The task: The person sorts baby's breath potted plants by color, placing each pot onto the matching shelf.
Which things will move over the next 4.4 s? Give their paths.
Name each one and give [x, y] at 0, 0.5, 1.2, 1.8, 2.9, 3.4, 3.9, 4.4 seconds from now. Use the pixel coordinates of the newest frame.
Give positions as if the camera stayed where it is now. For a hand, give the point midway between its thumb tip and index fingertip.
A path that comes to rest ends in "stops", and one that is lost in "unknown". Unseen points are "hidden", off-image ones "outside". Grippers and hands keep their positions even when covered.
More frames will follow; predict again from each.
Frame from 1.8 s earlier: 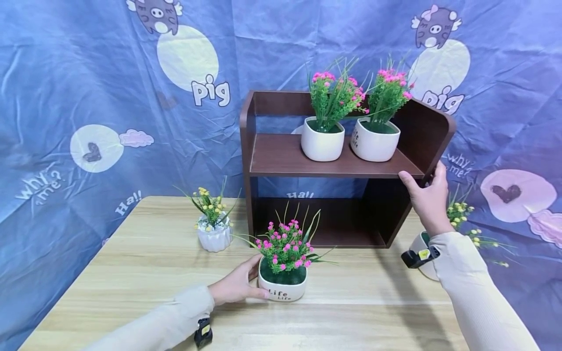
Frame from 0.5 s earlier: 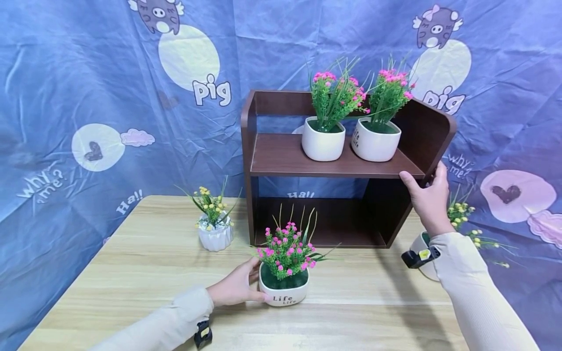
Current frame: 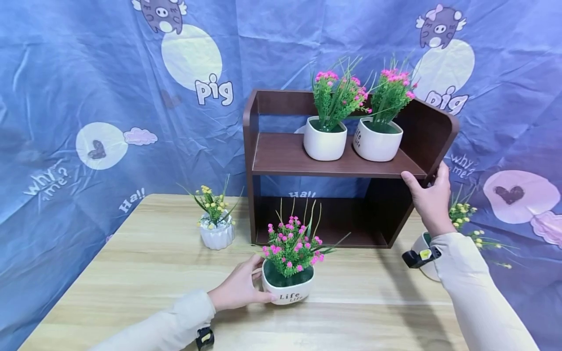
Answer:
pink flower plant in white pot: [288, 273] [294, 236] [292, 181] [287, 150] [283, 135] [284, 135] [285, 134] [283, 129]
left hand: [280, 281] [287, 248] [287, 193] [286, 157] [282, 147] [285, 155] [294, 171] [304, 176]

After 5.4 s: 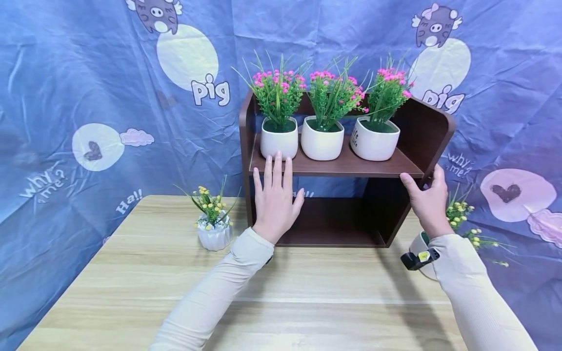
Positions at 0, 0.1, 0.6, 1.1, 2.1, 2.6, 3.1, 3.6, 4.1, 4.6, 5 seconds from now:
left hand: [302, 174] [302, 174] [304, 175] [294, 179] [212, 204] [200, 218] [206, 228] [211, 229] stops

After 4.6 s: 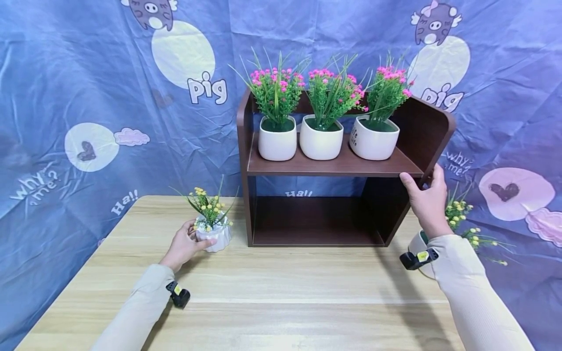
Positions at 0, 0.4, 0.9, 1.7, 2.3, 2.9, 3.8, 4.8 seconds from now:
yellow flower plant in small ribbed white pot: [212, 225] [212, 226] [211, 231] [231, 252] [272, 257] [292, 231] [286, 208] [288, 208]
left hand: [209, 231] [210, 231] [210, 237] [230, 256] [271, 261] [292, 236] [289, 211] [290, 213]

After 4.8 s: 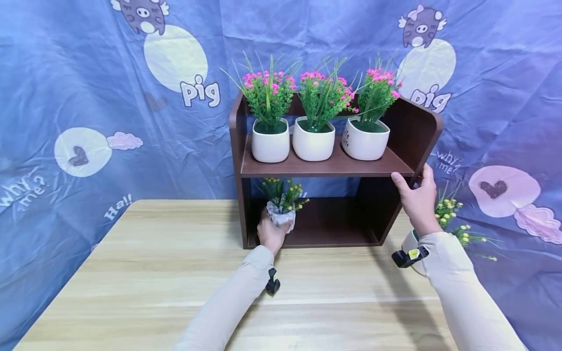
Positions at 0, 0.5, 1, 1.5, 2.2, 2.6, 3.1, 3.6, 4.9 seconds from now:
left hand: [285, 214] [283, 214] [284, 226] [280, 239] [254, 239] [239, 209] [235, 172] [243, 161] [248, 161]

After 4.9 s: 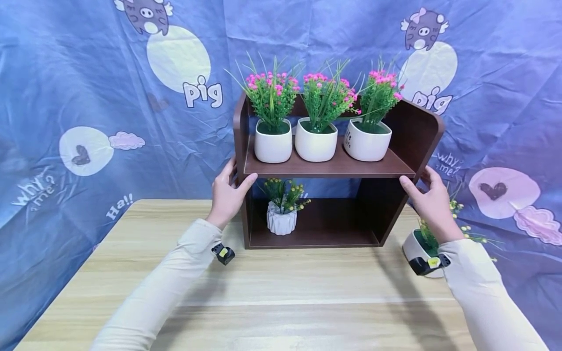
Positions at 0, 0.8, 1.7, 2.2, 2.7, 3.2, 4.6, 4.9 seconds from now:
yellow flower plant in smooth wide white pot: [431, 244] [431, 244] [431, 244] [431, 244] [432, 245] [433, 246] [393, 251] [372, 242]
right hand: [423, 170] [478, 208] [508, 260] [470, 265] [454, 258] [449, 256] [414, 263] [391, 253]

